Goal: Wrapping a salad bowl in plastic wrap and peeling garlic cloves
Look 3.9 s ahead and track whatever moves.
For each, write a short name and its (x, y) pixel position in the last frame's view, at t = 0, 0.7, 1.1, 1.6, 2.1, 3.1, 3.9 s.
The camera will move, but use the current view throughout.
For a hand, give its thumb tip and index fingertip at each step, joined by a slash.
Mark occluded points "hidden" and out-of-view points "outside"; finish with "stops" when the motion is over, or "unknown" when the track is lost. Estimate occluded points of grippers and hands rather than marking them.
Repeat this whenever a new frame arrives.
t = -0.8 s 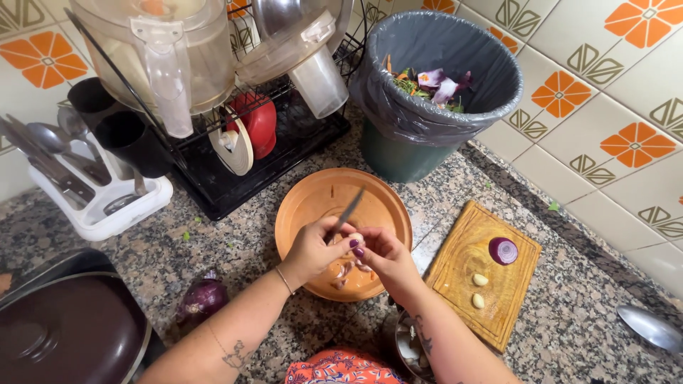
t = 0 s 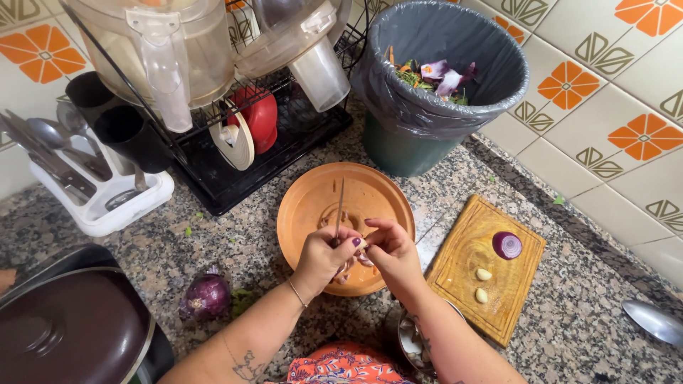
small kitchen knife: (339, 214) (338, 216) (330, 215) (330, 215) (328, 221) (323, 225) (329, 225)
garlic clove: (361, 244) (354, 250) (346, 244) (346, 245) (346, 245) (344, 245) (353, 247)
left hand: (358, 239)/(358, 238) (351, 243)/(350, 245) (344, 235)/(346, 238) (345, 237)/(341, 242) (346, 237)/(342, 243) (338, 244)/(344, 242) (339, 240)/(344, 248)
right hand: (365, 251)/(363, 222) (366, 257)/(363, 244) (370, 255)/(362, 247) (345, 255)/(349, 242) (356, 253)/(353, 241) (365, 249)/(362, 247) (351, 254)/(351, 237)

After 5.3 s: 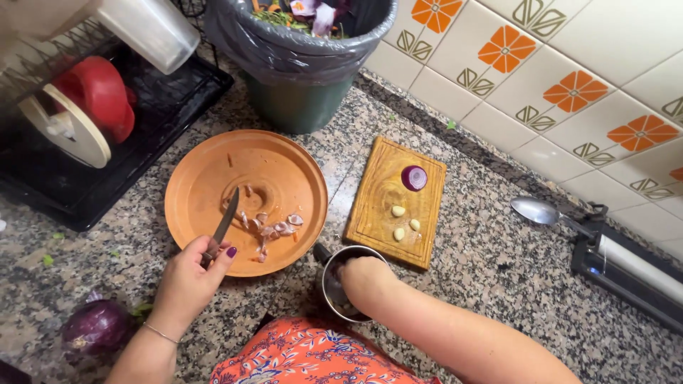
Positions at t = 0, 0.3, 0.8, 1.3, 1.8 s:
left hand: (232, 253)/(227, 253) (233, 255)/(223, 263) (236, 257)/(222, 268) (239, 258)/(225, 269) (230, 260)/(214, 269)

